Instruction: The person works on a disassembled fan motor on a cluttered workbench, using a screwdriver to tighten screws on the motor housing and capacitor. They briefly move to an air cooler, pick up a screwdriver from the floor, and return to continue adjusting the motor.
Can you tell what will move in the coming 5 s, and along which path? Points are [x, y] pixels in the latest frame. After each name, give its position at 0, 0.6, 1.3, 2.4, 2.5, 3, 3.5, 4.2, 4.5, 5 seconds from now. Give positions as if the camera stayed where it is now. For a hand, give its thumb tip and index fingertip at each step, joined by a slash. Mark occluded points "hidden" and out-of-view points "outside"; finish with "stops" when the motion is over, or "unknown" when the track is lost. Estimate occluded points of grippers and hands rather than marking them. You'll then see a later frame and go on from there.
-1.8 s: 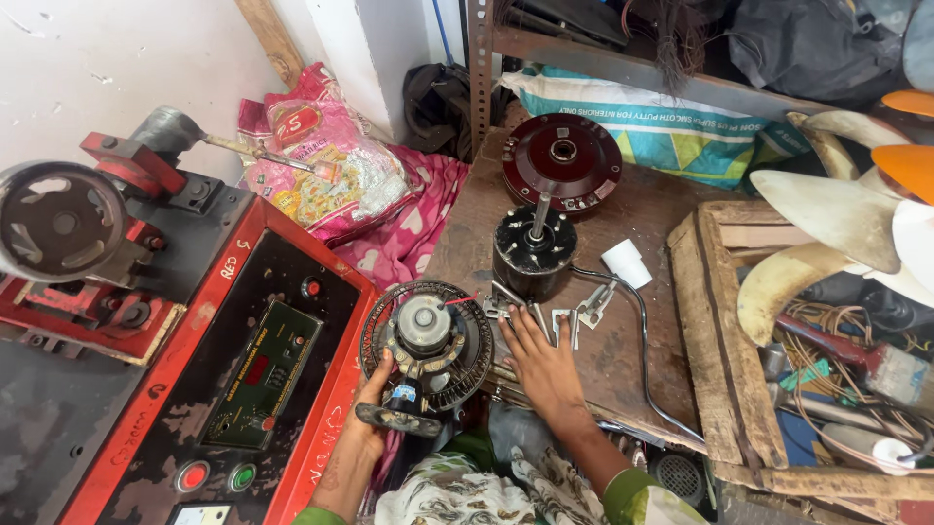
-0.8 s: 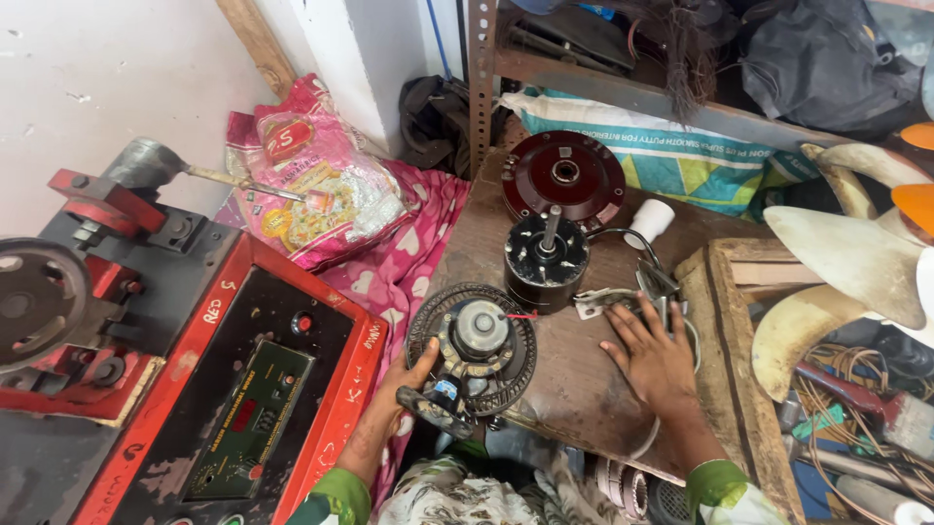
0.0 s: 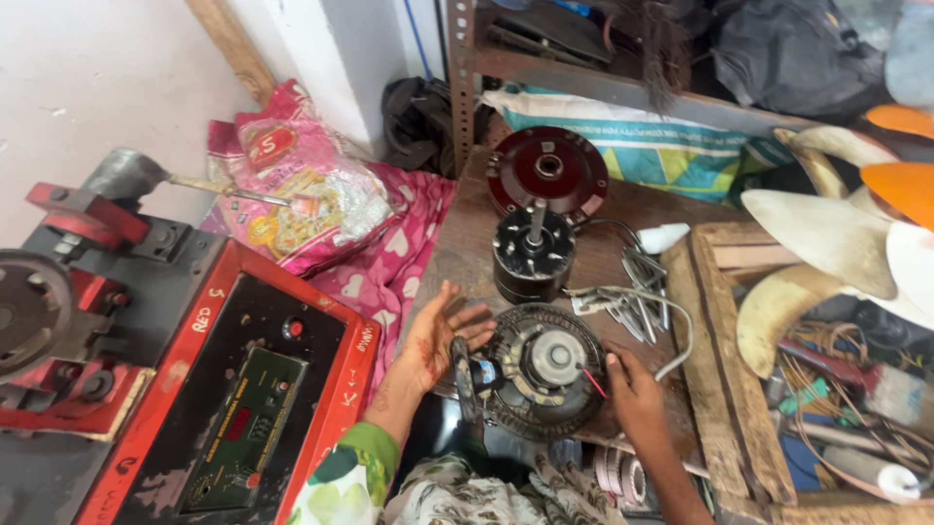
left hand: [445, 288]/[462, 293] [399, 412]/[402, 394] outside [487, 427]/[441, 393] [480, 423]/[437, 392] [464, 417]/[430, 403] [458, 409]/[425, 402] [474, 402]/[433, 380] [483, 399]/[436, 376] [712, 443]/[721, 398]
right hand: [608, 358]/[604, 343] [612, 396]/[631, 368] outside [858, 473]/[847, 453] [874, 469]/[860, 454] [862, 471]/[856, 459] outside [933, 481]/[907, 465] [890, 372]/[861, 360] [869, 357]/[870, 365]

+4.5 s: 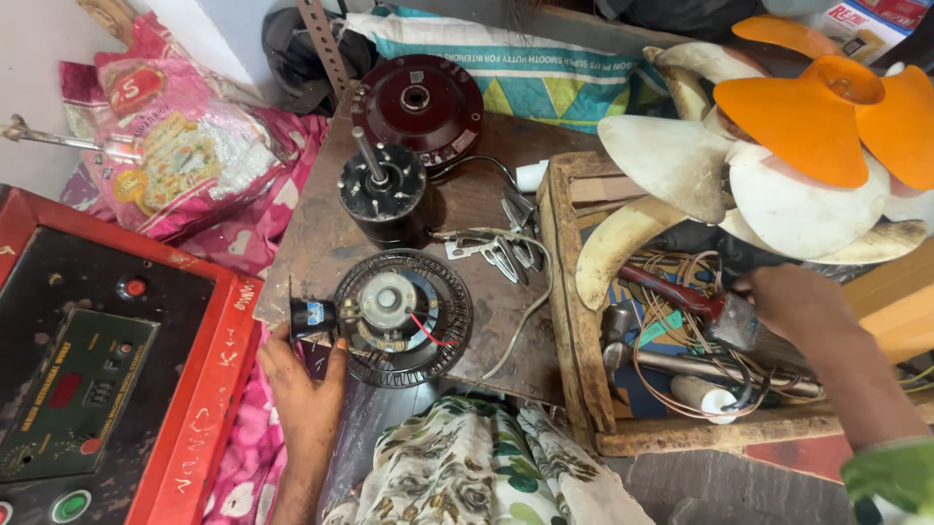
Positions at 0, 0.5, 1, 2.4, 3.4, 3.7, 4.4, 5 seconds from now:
small fan motor on round black grille: [400, 316] [400, 316] [400, 316] [400, 316] [400, 316] [402, 312] [415, 304] [413, 305]
green-handled screwdriver: hidden hidden hidden hidden [753, 244] [593, 245] [502, 255] [499, 273]
white cylindrical capacitor with wires: [708, 400] [708, 400] [708, 400] [721, 393] [645, 399] stops
left hand: [343, 346]/[291, 325] [545, 375]/[553, 330] [650, 372]/[658, 317] [647, 375]/[643, 360] [486, 290]/[499, 247] [368, 304]/[349, 265] [425, 366]/[376, 289] [415, 370]/[380, 291]
right hand: [759, 299]/[738, 289] [742, 286]/[744, 293] [755, 337]/[753, 313] [725, 389]/[776, 367] [725, 269]/[777, 236] [565, 267]/[582, 230] [495, 261]/[498, 228] [494, 279]/[497, 250]

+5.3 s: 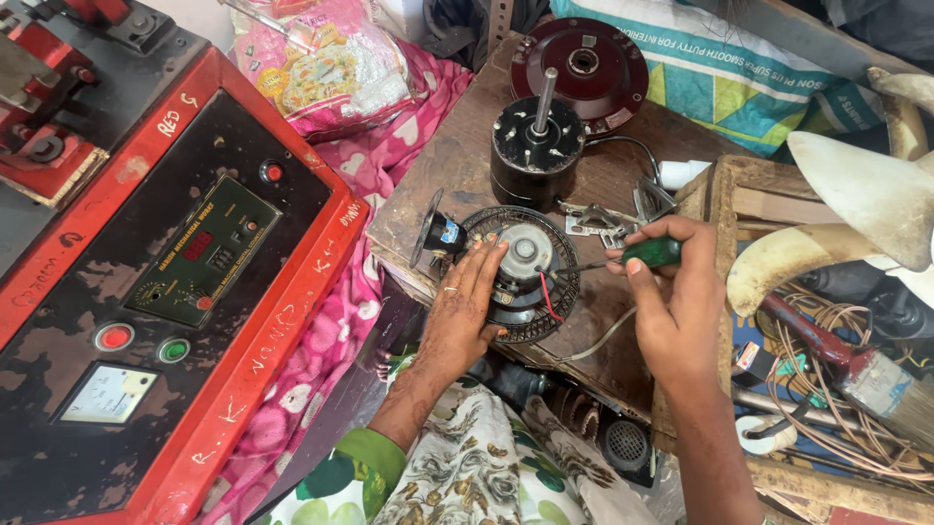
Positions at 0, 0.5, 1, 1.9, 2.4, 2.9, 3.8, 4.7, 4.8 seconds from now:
green-handled screwdriver: [645, 255] [625, 248] [612, 252] [633, 251] [577, 242] [632, 235] hidden hidden hidden
left hand: [501, 332]/[500, 243] [500, 332]/[502, 243] [531, 347]/[499, 243] [528, 340]/[506, 240] [532, 342]/[513, 245] [527, 339]/[506, 241] [467, 334]/[450, 259] unknown
right hand: [635, 258]/[650, 231] [615, 251]/[626, 231] [619, 209]/[600, 241] [619, 258]/[640, 225] [577, 259]/[574, 237] [619, 251]/[630, 221] [755, 295]/[784, 280] unknown

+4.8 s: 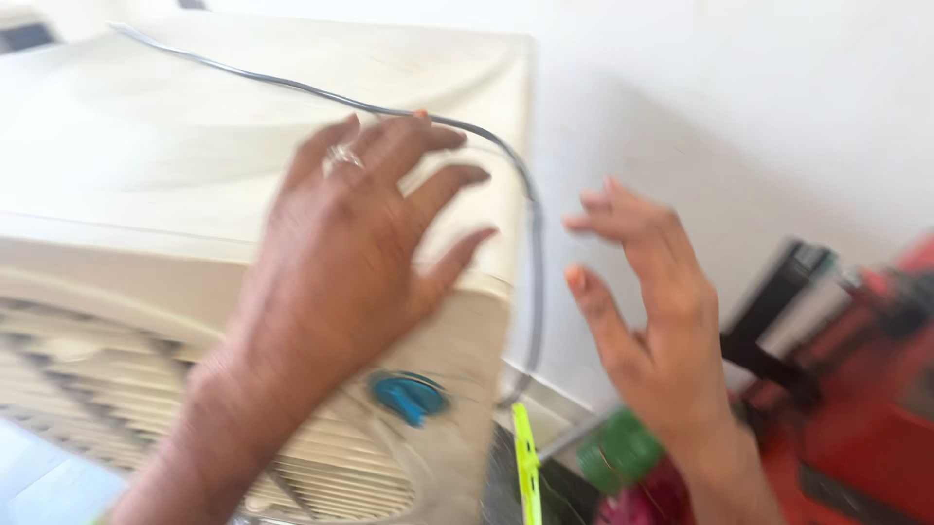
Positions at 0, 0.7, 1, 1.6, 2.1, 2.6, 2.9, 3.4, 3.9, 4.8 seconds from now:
left hand: [493, 236]/[473, 170] [150, 107]/[139, 86] [94, 120]/[96, 99] [60, 147]/[146, 122] [46, 149]/[84, 106] outside outside outside outside outside
right hand: [573, 270]/[581, 232] [259, 96]/[258, 48] [185, 105]/[203, 72] [296, 160]/[334, 123] [261, 130]/[277, 84] outside outside outside/[3, 339] [7, 412]/[14, 402] [22, 237]/[26, 231]

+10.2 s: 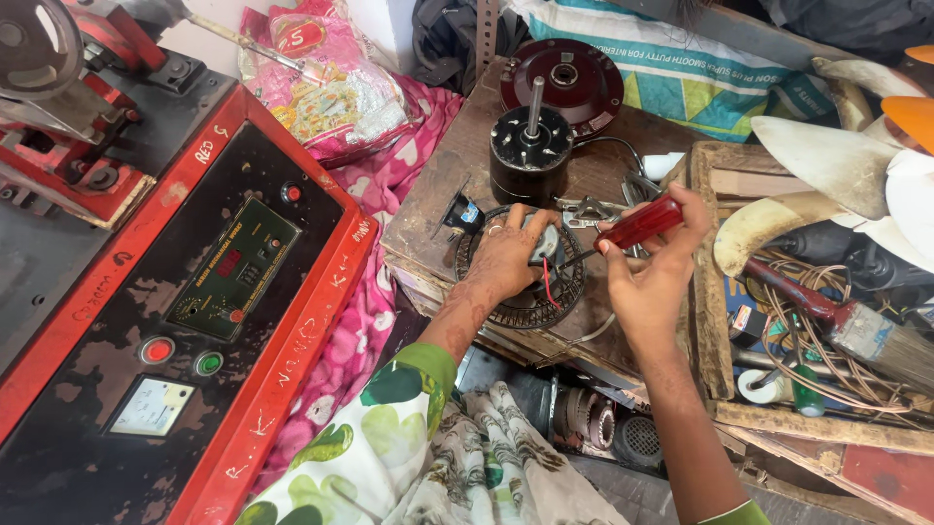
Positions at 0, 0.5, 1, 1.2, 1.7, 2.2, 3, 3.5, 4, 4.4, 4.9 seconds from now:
red-handled screwdriver: [633, 229] [635, 217] [617, 215] [602, 230] [582, 233] [625, 232] [568, 263] [597, 255] [608, 253] [571, 250] [594, 247]
left hand: [538, 275]/[556, 222] [541, 277]/[558, 223] [540, 279]/[560, 226] [542, 282]/[560, 232] [559, 289]/[570, 251] [544, 279]/[564, 239] [549, 285]/[561, 244] [548, 290]/[566, 249] [543, 284]/[564, 252] [546, 276]/[559, 246] [557, 280]/[571, 249]
right hand: [605, 245]/[675, 189] [595, 227]/[674, 171] [605, 193]/[621, 191] [577, 217]/[592, 222] [560, 246]/[578, 232] [601, 198]/[632, 187] [602, 232]/[566, 273] [624, 209]/[591, 262] [656, 195]/[634, 255] [576, 195]/[559, 231] [647, 161]/[636, 227]

